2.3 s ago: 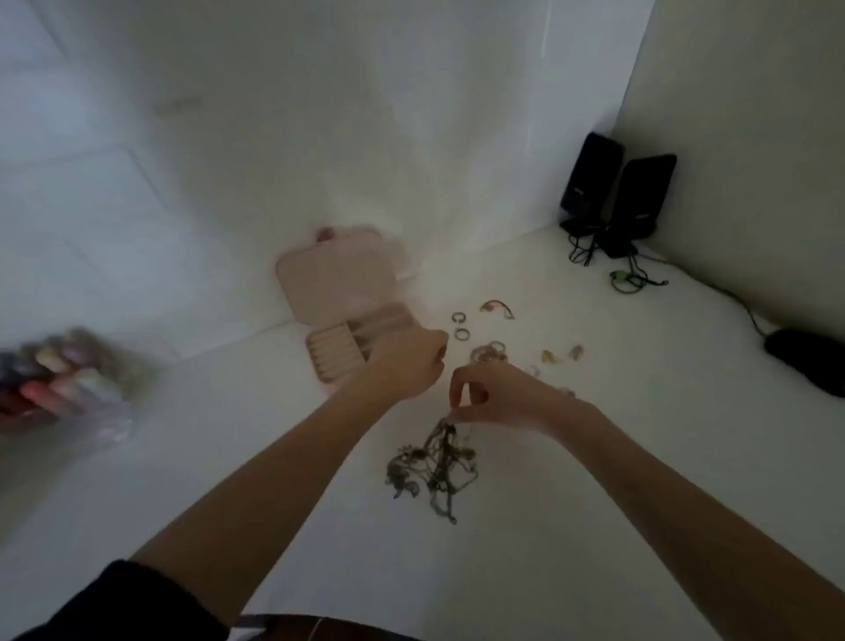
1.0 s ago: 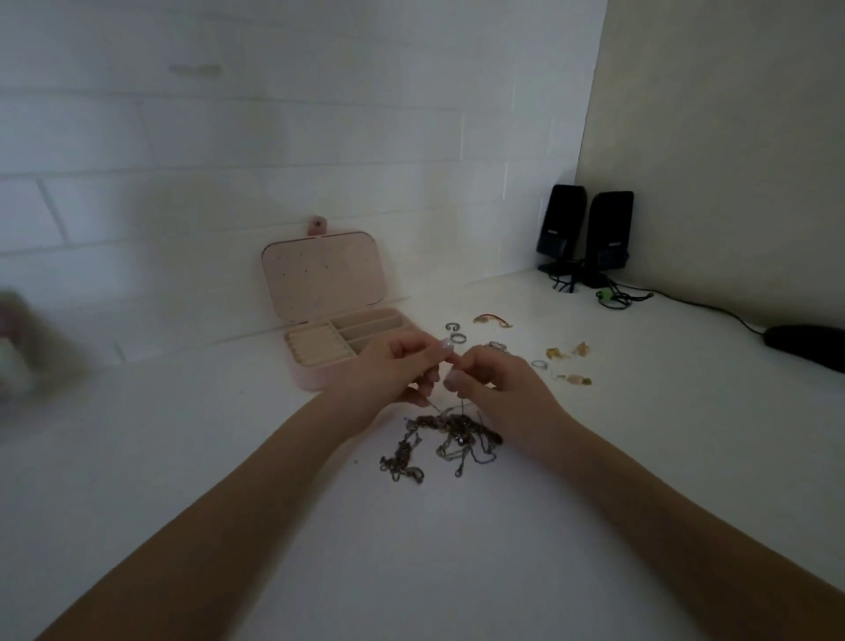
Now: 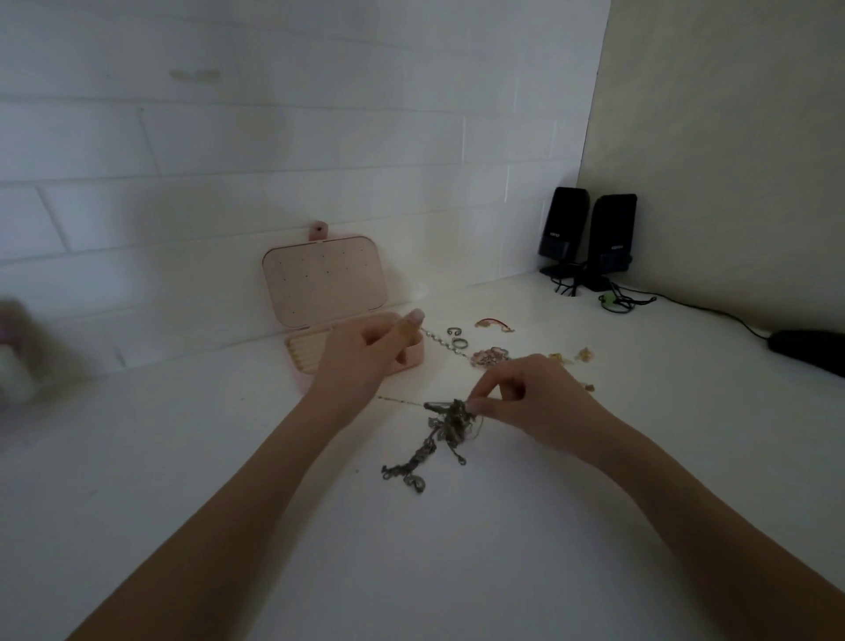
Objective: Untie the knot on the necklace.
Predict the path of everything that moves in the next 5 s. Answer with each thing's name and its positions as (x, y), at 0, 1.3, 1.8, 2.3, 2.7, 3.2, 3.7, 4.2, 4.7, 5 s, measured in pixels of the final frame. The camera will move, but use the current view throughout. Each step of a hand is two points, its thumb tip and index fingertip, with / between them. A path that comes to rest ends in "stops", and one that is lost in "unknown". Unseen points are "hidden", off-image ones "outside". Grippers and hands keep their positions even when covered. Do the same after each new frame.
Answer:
tangled bunch of necklaces: (441, 434) (422, 426) (436, 453) (438, 450) (470, 456) (495, 465) (403, 444) (402, 433) stops
thin gold necklace: hidden hidden (442, 373) (473, 380) (577, 400) (510, 372) (513, 379) (483, 409) (485, 386) (504, 418)
left hand: (418, 308)/(412, 350) (435, 332)/(431, 346) (421, 301)/(413, 359) (457, 313)/(440, 381) (365, 299)/(374, 346) (508, 404)/(518, 418) (466, 402)/(464, 423) (444, 369)/(444, 391) (456, 393)/(444, 402) (438, 380)/(428, 389)
right hand: (462, 401)/(470, 407) (486, 346)/(488, 359) (452, 399)/(458, 393) (451, 362)/(469, 403) (585, 271)/(576, 328) (515, 295)/(476, 327) (552, 286)/(520, 309) (487, 382)/(509, 390) (499, 346)/(496, 366) (508, 321)/(486, 349)

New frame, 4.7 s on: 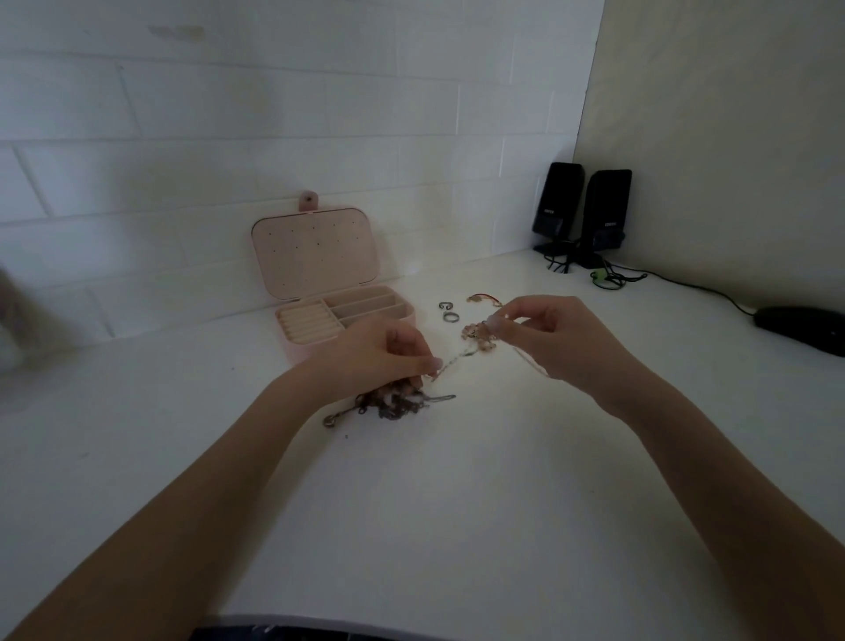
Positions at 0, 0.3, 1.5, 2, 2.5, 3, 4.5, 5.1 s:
tangled bunch of necklaces: (392, 402) (390, 399) (389, 396) (389, 396) (389, 396) (403, 396) (417, 398) (435, 404)
thin gold necklace: (473, 352) (491, 381) (610, 369) (616, 368) (611, 360) stops
left hand: (445, 362)/(434, 371) (428, 349)/(418, 358) (557, 370)/(567, 374) (569, 375)/(566, 375) (604, 410)/(587, 349) (400, 401)/(407, 385) (379, 310)/(396, 322) (414, 372)/(451, 326)
right hand: (488, 315)/(485, 334) (497, 289)/(475, 317) (645, 344)/(650, 344) (664, 317)/(660, 326) (633, 327)/(645, 301) (409, 406)/(405, 361) (437, 317)/(447, 346) (408, 337)/(399, 348)

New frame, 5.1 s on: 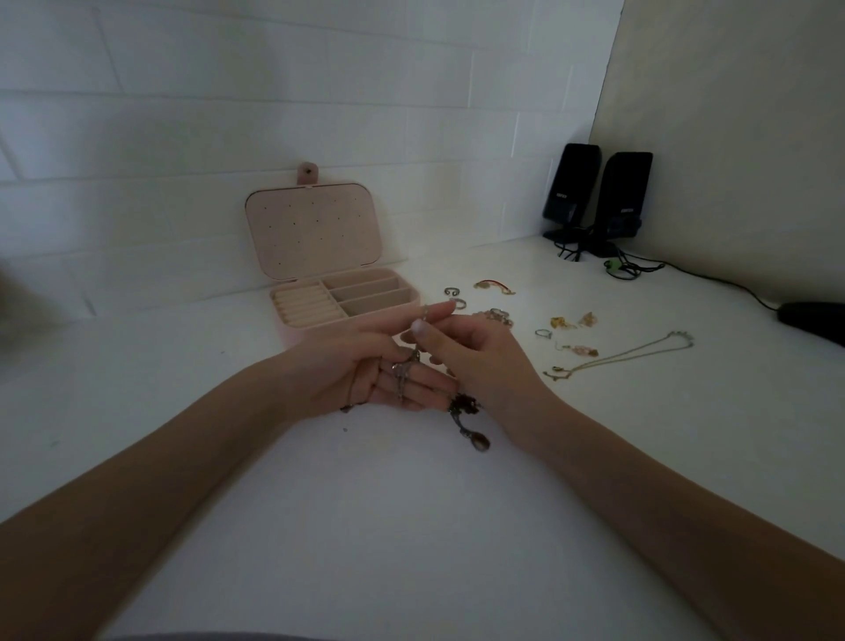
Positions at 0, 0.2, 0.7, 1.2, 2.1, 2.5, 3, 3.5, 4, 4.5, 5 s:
silver loop necklace: hidden hidden hidden hidden hidden hidden hidden hidden (412, 328) (421, 329) (456, 308)
left hand: (421, 362)/(463, 312) (420, 357)/(457, 308) (363, 308)/(384, 294) (376, 289)/(390, 277) (416, 336)/(424, 325) (394, 291)/(415, 309) (413, 318)/(418, 325) (385, 284)/(408, 284) (380, 279)/(395, 267) (367, 282)/(376, 268) (377, 307)/(386, 304)
right hand: (414, 322)/(404, 335) (438, 310)/(426, 326) (469, 288)/(464, 304) (420, 333)/(410, 321) (456, 302)/(452, 315) (485, 292)/(481, 305) (473, 289)/(468, 304) (424, 336)/(429, 346) (422, 340)/(413, 343) (507, 260)/(497, 269) (539, 260)/(527, 259)

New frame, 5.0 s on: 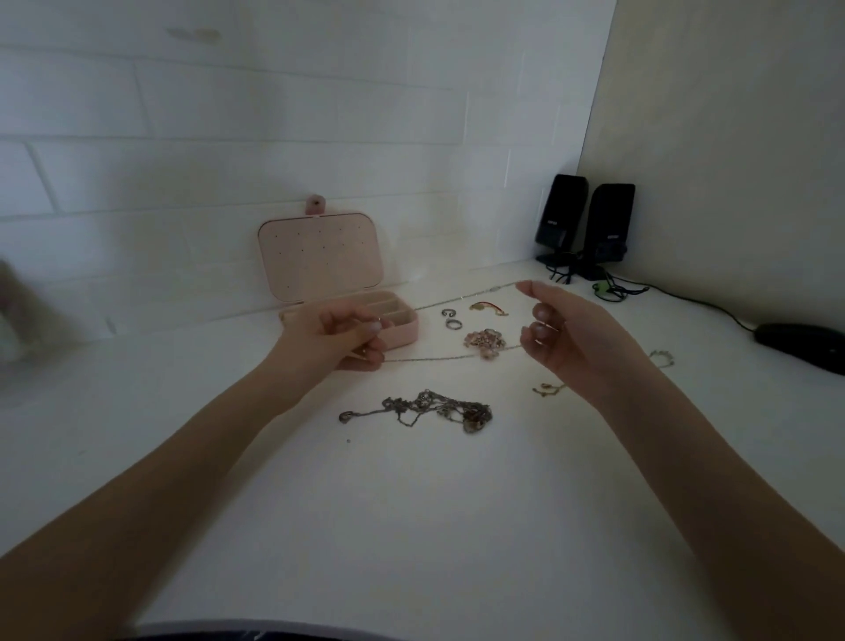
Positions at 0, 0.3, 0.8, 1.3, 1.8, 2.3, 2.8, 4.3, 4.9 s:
tangled bunch of necklaces: (433, 408) (433, 408) (433, 408) (433, 408) (433, 408) (433, 408) (415, 405) (450, 420) (446, 419)
silver loop necklace: (449, 330) (555, 332) (664, 410) (675, 392) (673, 397) (652, 406) stops
left hand: (379, 328)/(387, 326) (454, 324)/(454, 317) (567, 397)/(574, 402) (631, 437)/(628, 393) (633, 409)/(567, 430) (570, 391)/(574, 389) (405, 398)/(404, 403) (367, 303)/(386, 310) (382, 323)/(383, 325)
right hand: (525, 287)/(515, 285) (622, 276)/(609, 277) (686, 347)/(678, 350) (710, 371)/(686, 367) (682, 371)/(705, 358) (675, 346)/(675, 333) (418, 388)/(414, 392) (411, 344)/(402, 351) (426, 328)/(412, 340)

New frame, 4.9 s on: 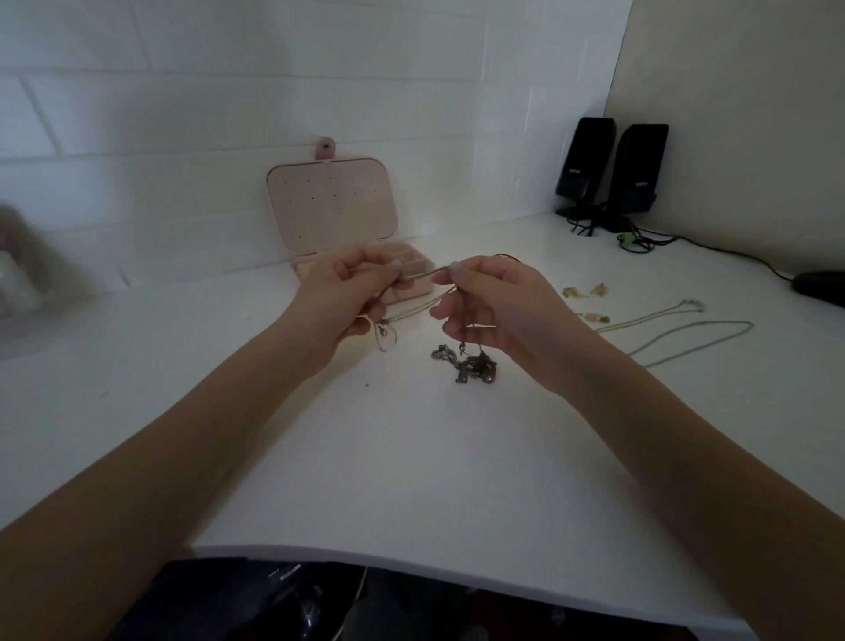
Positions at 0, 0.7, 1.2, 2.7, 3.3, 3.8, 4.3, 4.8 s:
long silver chain: (422, 278) (474, 284) (447, 318) (466, 321) (477, 257) (625, 235) (772, 331) (776, 360)
left hand: (399, 266)/(400, 266) (390, 275)/(388, 291) (401, 246)/(422, 267) (466, 308)/(473, 288) (416, 290)/(426, 290) (490, 287)/(511, 273) (674, 343)/(666, 352) (682, 363)/(661, 371)
right hand: (446, 268)/(432, 281) (475, 257)/(455, 272) (439, 282)/(443, 302) (454, 263)/(448, 250) (546, 216)/(547, 215) (693, 220)/(701, 218) (825, 311)/(805, 303) (806, 326)/(796, 318)

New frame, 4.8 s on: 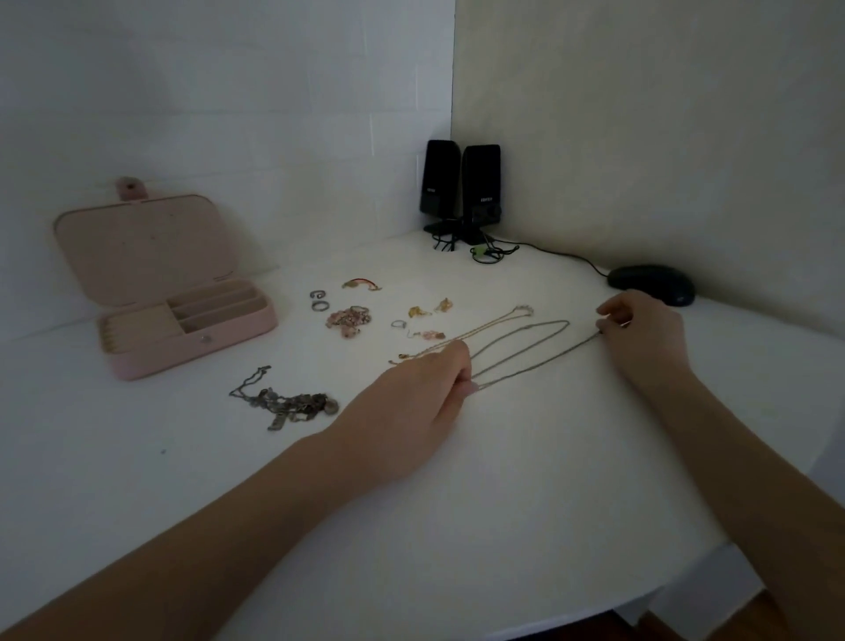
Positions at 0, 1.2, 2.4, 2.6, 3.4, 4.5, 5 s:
tangled bunch of necklaces: (287, 403) (287, 403) (252, 379) (191, 429) (237, 399) (203, 374) (225, 387)
long silver chain: (535, 366) (468, 375) stops
left hand: (475, 377)/(460, 387) (362, 390)/(400, 342) (232, 304)/(228, 317) (216, 290)/(206, 324) (285, 392)/(267, 375) (227, 329)/(217, 342) (251, 353)/(246, 358)
right hand: (607, 319)/(600, 312) (517, 308)/(503, 308) (326, 306)/(328, 326) (300, 316)/(301, 329) (268, 340)/(266, 357) (291, 307)/(298, 364) (254, 371)/(249, 357)

